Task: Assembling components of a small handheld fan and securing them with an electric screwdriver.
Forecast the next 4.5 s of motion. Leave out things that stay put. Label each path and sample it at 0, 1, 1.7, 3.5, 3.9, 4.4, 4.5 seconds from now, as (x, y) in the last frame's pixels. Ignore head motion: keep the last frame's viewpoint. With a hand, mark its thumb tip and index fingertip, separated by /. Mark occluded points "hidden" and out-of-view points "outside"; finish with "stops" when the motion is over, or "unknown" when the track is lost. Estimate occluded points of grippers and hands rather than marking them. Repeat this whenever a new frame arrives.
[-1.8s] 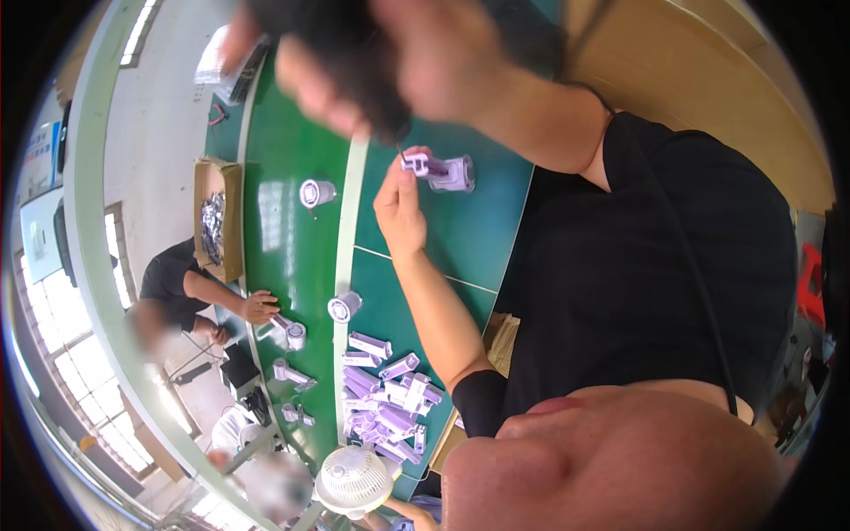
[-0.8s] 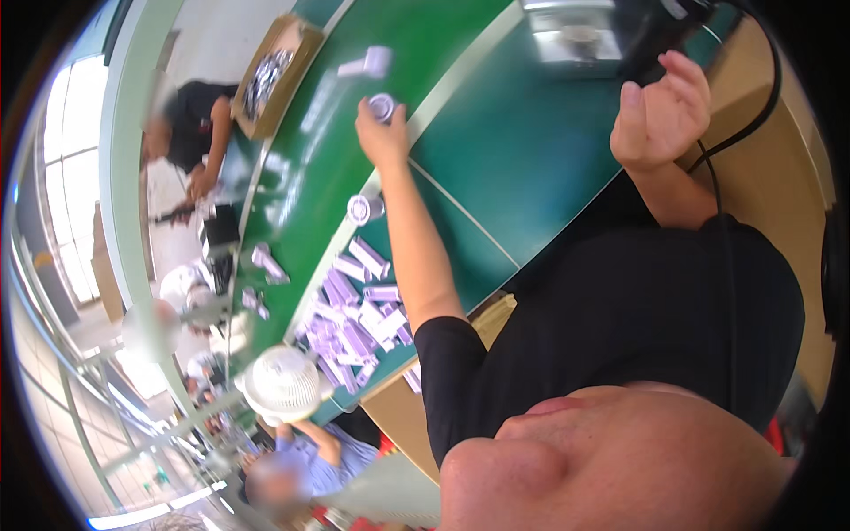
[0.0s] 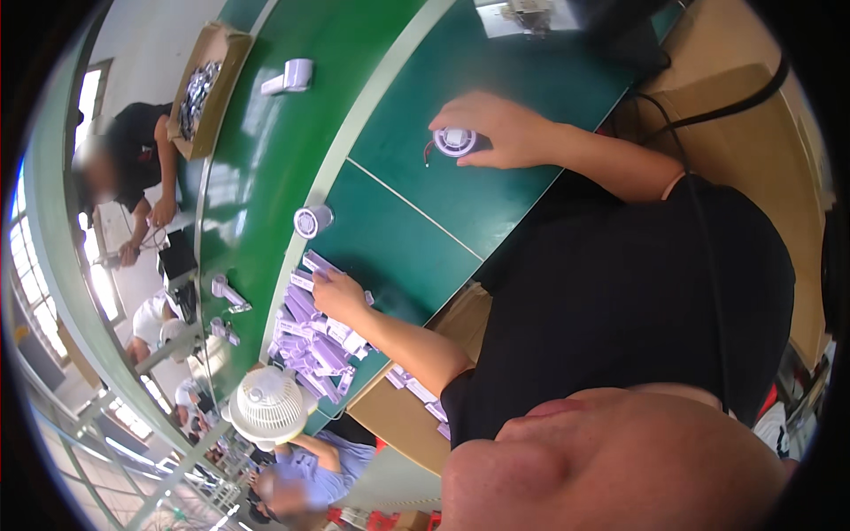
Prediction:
round purple fan head: (454, 138) (473, 164) (473, 157) (490, 145) (496, 147) (504, 143) (503, 142)
purple fan handle: (305, 281) (405, 193) (402, 194) (415, 181) (441, 166) (454, 159) (454, 157)
left hand: (328, 269)/(317, 271) (394, 205)/(404, 191) (417, 197)/(393, 191) (412, 193)/(399, 181) (456, 170)/(418, 159) (463, 165)/(427, 155) (465, 164)/(430, 154)
right hand: (467, 157)/(439, 128) (477, 194)/(450, 159) (484, 185)/(453, 156) (489, 178)/(465, 145) (501, 175)/(460, 134) (507, 168)/(463, 128) (506, 167)/(462, 127)

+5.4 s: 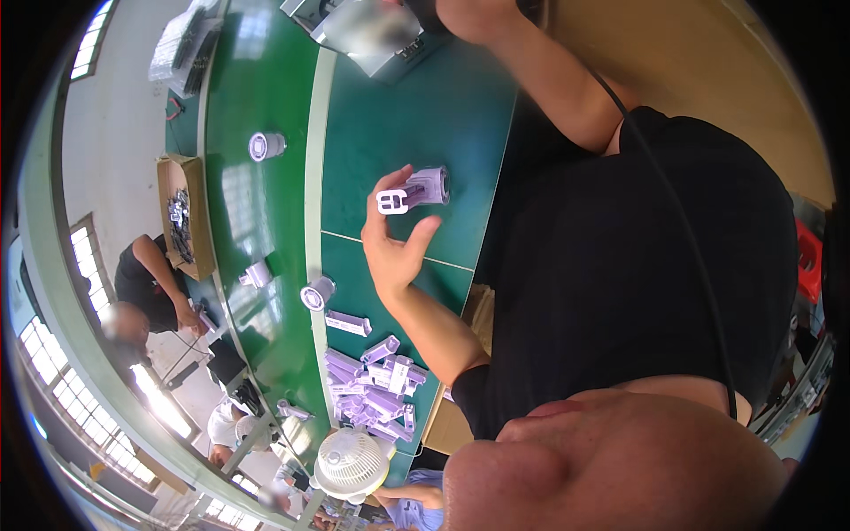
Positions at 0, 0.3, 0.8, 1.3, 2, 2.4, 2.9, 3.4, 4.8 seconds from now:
black electric screwdriver: hidden outside (331, 13) (197, 118) (188, 225) (221, 235) (235, 246) (210, 237) (253, 135)
purple fan handle: (401, 199) (386, 195) (402, 182) (401, 177) (407, 185) (407, 192) (406, 191) (404, 190) (396, 192)
left hand: (432, 207)/(405, 171) (377, 201)/(391, 162) (385, 184)/(401, 149) (384, 175)/(402, 144) (383, 187)/(395, 153) (376, 195)/(386, 169) (381, 197)/(389, 170) (384, 196)/(386, 160) (436, 202)/(422, 201)
right hand: outside outside outside/(249, 13) unknown

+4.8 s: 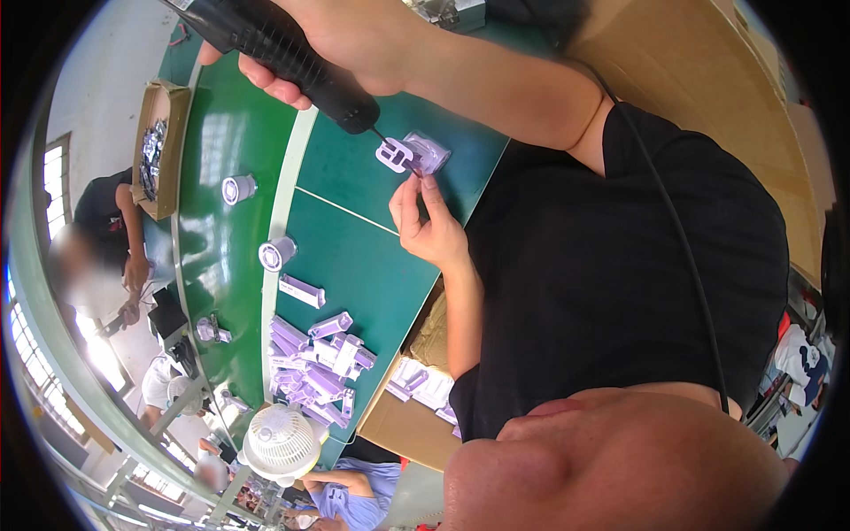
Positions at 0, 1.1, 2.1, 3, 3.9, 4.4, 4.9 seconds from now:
black electric screwdriver: (279, 46) (250, 104) outside outside outside hidden hidden
round purple fan head: (426, 154) (422, 181) (259, 172) (215, 184) stops
purple fan handle: (397, 155) (400, 170) (217, 177) (203, 170) stops
round purple fan head: (238, 189) (238, 189) (238, 189) (247, 192) (351, 173) (352, 153) (360, 161)
purple fan handle: (301, 291) (301, 291) (301, 291) (301, 291) (305, 290) (350, 267) (330, 240)
left hand: (430, 179)/(416, 176) (451, 157)/(403, 142) (276, 128)/(252, 150) (295, 178)/(250, 184) (311, 285)/(295, 296) (348, 282)/(336, 263) (334, 251)/(335, 232)
right hand: outside/(226, 54) (237, 101)/(264, 165) unknown

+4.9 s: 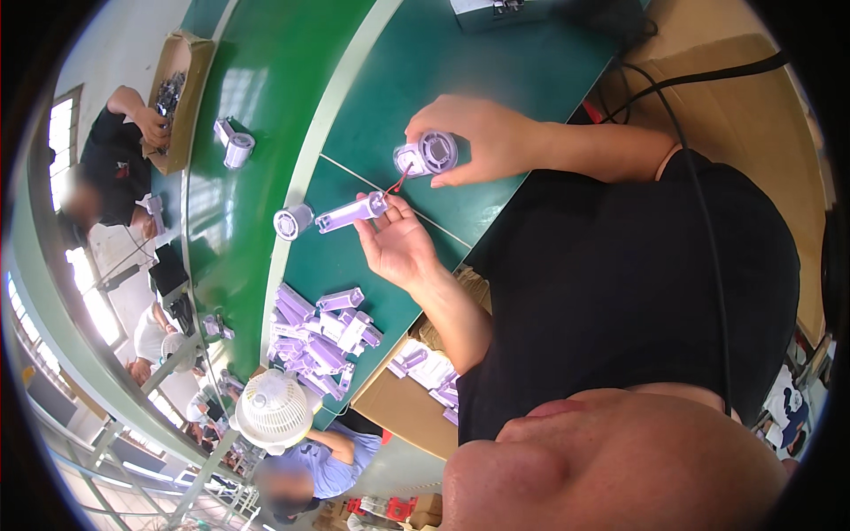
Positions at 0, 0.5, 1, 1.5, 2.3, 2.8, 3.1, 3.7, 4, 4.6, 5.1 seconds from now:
black electric screwdriver: hidden hidden hidden hidden hidden hidden outside outside outside outside (273, 20)
round purple fan head: (429, 154) (438, 146) (441, 146) (461, 142) (486, 129) (515, 127) (538, 139) (517, 154) (518, 154) (504, 167) (489, 157)
purple fan handle: (351, 212) (364, 208) (374, 203) (405, 180) (437, 149) (447, 125) (482, 110) (475, 118) (476, 119) (470, 132) (463, 140)
left hand: (354, 225)/(357, 204) (364, 222)/(367, 200) (379, 211)/(375, 192) (426, 174)/(383, 166) (447, 155)/(425, 142) (461, 144)/(421, 94) (429, 110)/(449, 83) (427, 108)/(449, 85) (425, 110)/(448, 85) (420, 112)/(443, 89) (415, 113)/(445, 110)
right hand: (444, 178)/(418, 140) (445, 173)/(425, 137) (446, 174)/(425, 135) (464, 169)/(440, 132) (476, 161)/(445, 126) unknown

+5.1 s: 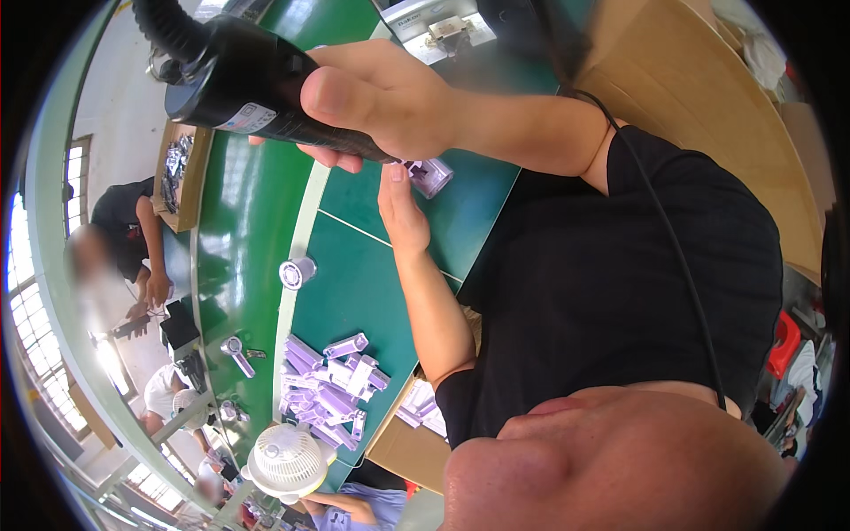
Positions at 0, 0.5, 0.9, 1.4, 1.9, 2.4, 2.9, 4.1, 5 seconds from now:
black electric screwdriver: (266, 93) (278, 109) (283, 112) (499, 3) outside outside outside hidden hidden
round purple fan head: (433, 178) (430, 178) (436, 179) (281, 184) (238, 216) stops
purple fan handle: (414, 170) (412, 173) (417, 173) (248, 179) (224, 204) stops
round purple fan head: (362, 4) (362, 4) (362, 4) (362, 4) (362, 4) (302, 113) (300, 136) (397, 187) (430, 162)
purple fan handle: (345, 346) (345, 346) (345, 346) (345, 346) (346, 344) (347, 341) (349, 315) (379, 251) (394, 178)
left hand: (389, 164)/(416, 160) (385, 167)/(396, 141) (388, 165)/(398, 139) (233, 158)/(250, 154) (215, 194)/(209, 193) (342, 355)/(330, 338) (357, 315)/(341, 306) (387, 261)/(368, 247) (401, 188)/(374, 160)
right hand: (284, 96)/(281, 145) (311, 117)/(306, 153) (316, 119)/(301, 155) (578, 13)/outside (499, 87)/(506, 51) (303, 121)/(286, 92) (309, 147)/(295, 116) (424, 199)/(383, 177) (456, 172)/(420, 148)

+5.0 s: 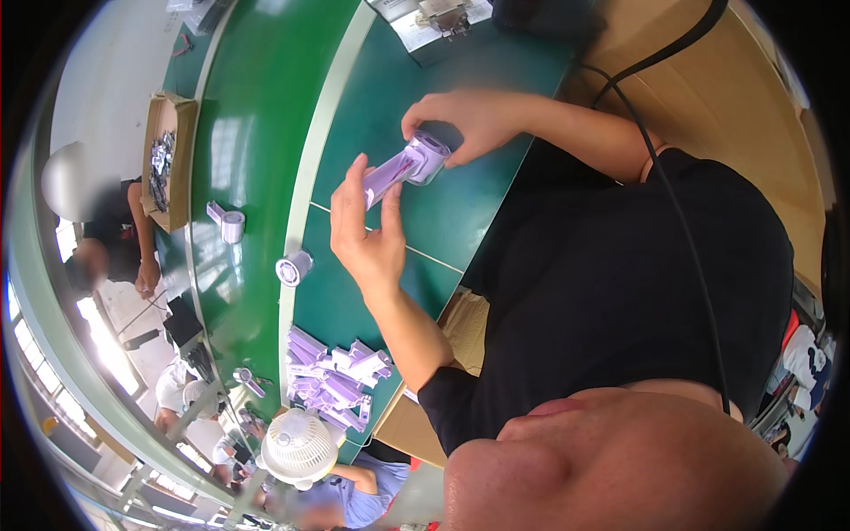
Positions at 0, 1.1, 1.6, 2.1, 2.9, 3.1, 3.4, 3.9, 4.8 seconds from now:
black electric screwdriver: hidden outside outside (424, 9) (227, 96) (239, 90) (245, 87) (257, 101) outside
round purple fan head: (425, 157) (437, 156) (433, 161) (431, 164) (433, 164) (432, 163) (432, 162) (433, 160) (251, 160)
purple fan handle: (386, 178) (416, 149) (408, 159) (402, 160) (406, 157) (405, 158) (405, 156) (410, 160) (206, 188)
left hand: (395, 185)/(364, 158) (408, 152)/(398, 115) (398, 156)/(397, 120) (398, 152)/(399, 119) (399, 149)/(405, 117) (396, 149)/(404, 119) (395, 149)/(407, 120) (396, 149)/(404, 126) (194, 161)/(201, 163)
right hand: (454, 161)/(414, 137) outside outside unknown

